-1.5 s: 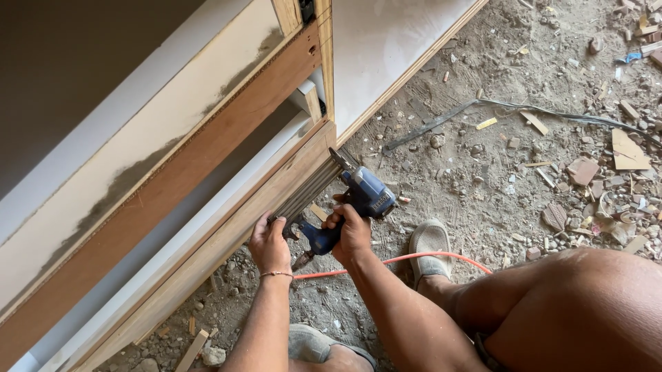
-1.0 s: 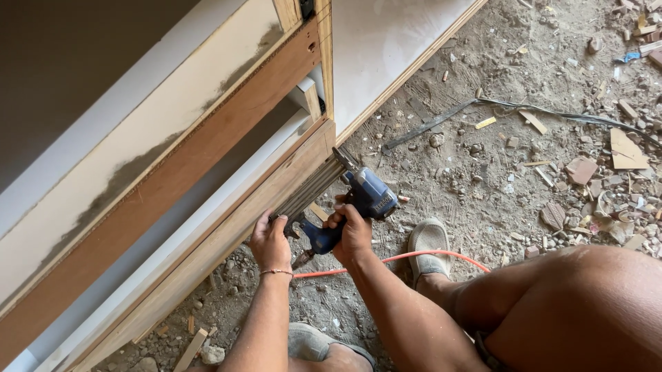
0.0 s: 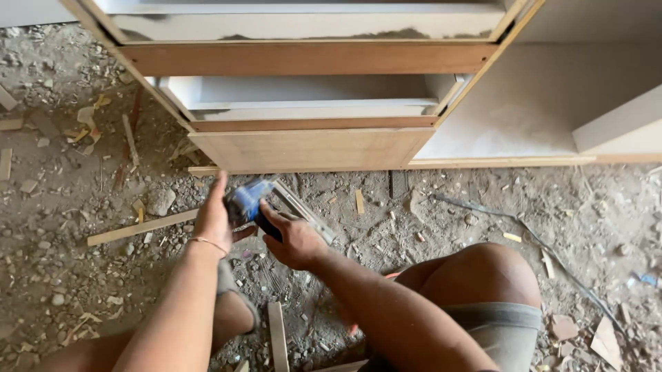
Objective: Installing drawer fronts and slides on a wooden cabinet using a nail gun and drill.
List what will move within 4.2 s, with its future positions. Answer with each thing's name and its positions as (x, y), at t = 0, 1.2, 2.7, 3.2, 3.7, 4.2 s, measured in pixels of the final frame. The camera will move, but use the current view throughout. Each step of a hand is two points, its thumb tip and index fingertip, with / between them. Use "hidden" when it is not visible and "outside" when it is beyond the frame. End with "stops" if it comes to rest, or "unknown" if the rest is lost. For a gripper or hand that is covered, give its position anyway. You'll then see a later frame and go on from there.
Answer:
blue pneumatic nail gun: (264, 210) (297, 220) stops
left hand: (217, 172)/(231, 179) (286, 220)/(286, 219) stops
right hand: (269, 238)/(265, 199) (296, 247)/(296, 216) stops

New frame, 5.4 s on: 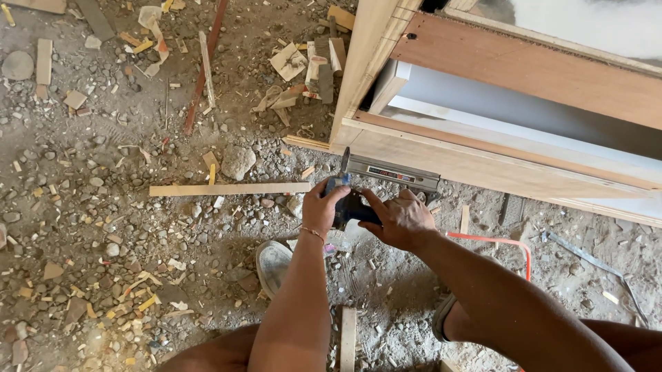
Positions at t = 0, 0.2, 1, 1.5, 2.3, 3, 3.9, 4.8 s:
blue pneumatic nail gun: (362, 192) (363, 193) (363, 191) (367, 204) (368, 190) (367, 189) (365, 190) (377, 207)
left hand: (345, 188)/(342, 182) (346, 190)/(343, 185) (345, 187)/(342, 178) (349, 199)/(347, 191) (347, 182)/(346, 175) (345, 181)/(345, 175) (343, 182)/(342, 176) (351, 190)/(353, 193)
right hand: (361, 227)/(363, 188) (361, 228)/(364, 189) (361, 227)/(364, 188) (366, 240)/(370, 200) (368, 227)/(373, 182) (368, 225)/(372, 181) (366, 226)/(370, 184) (386, 236)/(385, 195)

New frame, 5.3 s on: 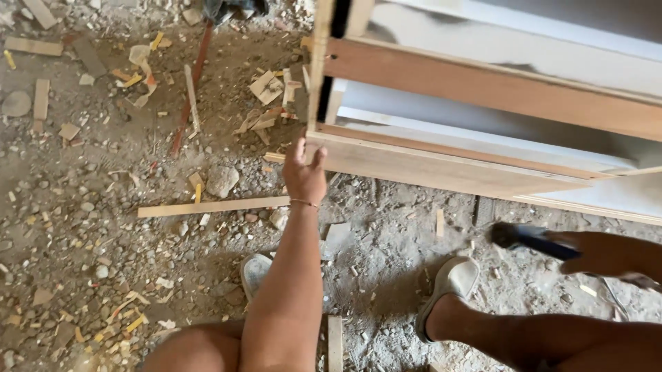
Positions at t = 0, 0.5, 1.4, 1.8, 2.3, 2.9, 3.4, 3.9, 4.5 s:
blue pneumatic nail gun: (533, 241) (526, 318) hidden hidden hidden hidden hidden hidden hidden
white drawer with plywood front: (440, 169) (418, 176) (420, 178) (413, 187) (388, 229) (370, 247) (389, 231) (382, 229) (406, 212)
left hand: (327, 143)/(313, 129) (281, 158)/(268, 144) (261, 153)/(255, 150) (270, 172)/(266, 168) (199, 235)/(196, 234) (203, 257)/(221, 264) (230, 253)/(237, 250) (261, 236)/(257, 233) (299, 223)/(292, 236)
right hand: (556, 270)/(545, 238) outside (513, 202)/(531, 189) (520, 216)/(534, 207) (515, 272)/(529, 267) (494, 291)/(501, 282) (488, 275)/(491, 270) (473, 274)/(473, 270) (474, 278)/(473, 268)

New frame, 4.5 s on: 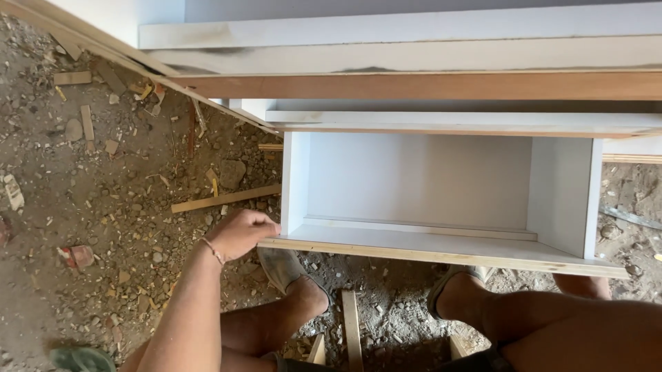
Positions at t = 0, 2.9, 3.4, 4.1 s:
white drawer with plywood front: (434, 202) outside stops
small black screw: hidden hidden outside (602, 299)

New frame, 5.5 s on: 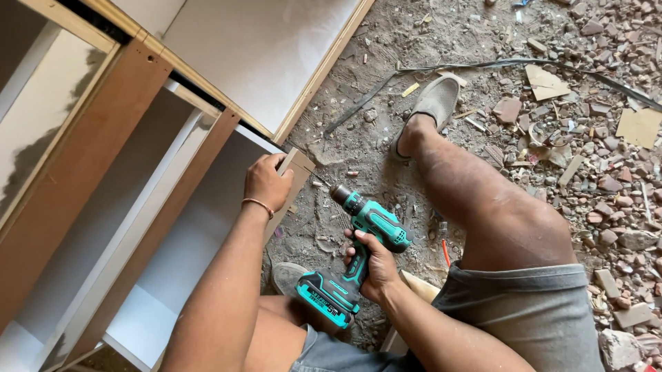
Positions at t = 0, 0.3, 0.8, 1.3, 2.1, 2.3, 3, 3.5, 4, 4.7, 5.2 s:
white drawer with plywood front: (197, 248) (202, 240) (202, 239) (202, 239) (202, 238) (201, 237) (206, 238) stops
teal cordless drill: (364, 243) (371, 243) (382, 248) (383, 246) (381, 249) (382, 250) (381, 249) (380, 248) (379, 247) stops
left hand: (290, 170)/(287, 160) (299, 175)/(295, 162) (300, 167)/(309, 160) (297, 170)/(307, 147) (292, 154)/(299, 156) (292, 155)/(301, 157) stops
right hand: (359, 230)/(350, 232) (365, 233)/(354, 235) (377, 240)/(370, 236) (376, 237)/(370, 234) (374, 242)/(366, 242) (372, 244)/(364, 247) (371, 243)/(366, 246) (370, 242)/(363, 244) (368, 240)/(361, 242) stops

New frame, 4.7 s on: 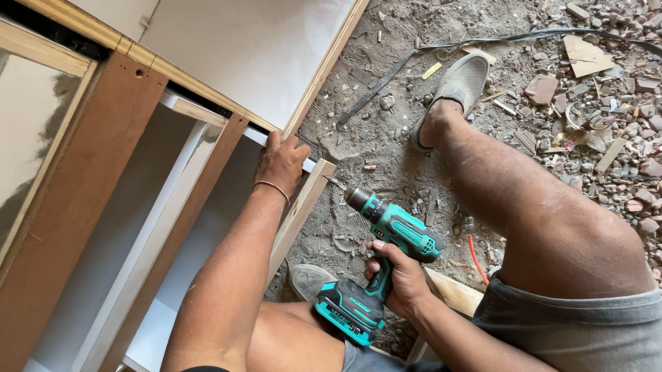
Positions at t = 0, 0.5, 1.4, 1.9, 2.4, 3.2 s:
teal cordless drill: (390, 249) (388, 248) (384, 245) (375, 244) (379, 241) (381, 246)
left hand: (294, 156)/(304, 157) (294, 156)/(304, 159) (295, 155)/(303, 158) (300, 156)/(305, 159) (295, 158)/(301, 160) (302, 175)/(291, 166)
right hand: (378, 242)/(368, 246) (377, 240)/(369, 244) (373, 237)/(366, 242) (369, 236)/(363, 243) (363, 239)/(357, 235) (362, 241)/(362, 245)

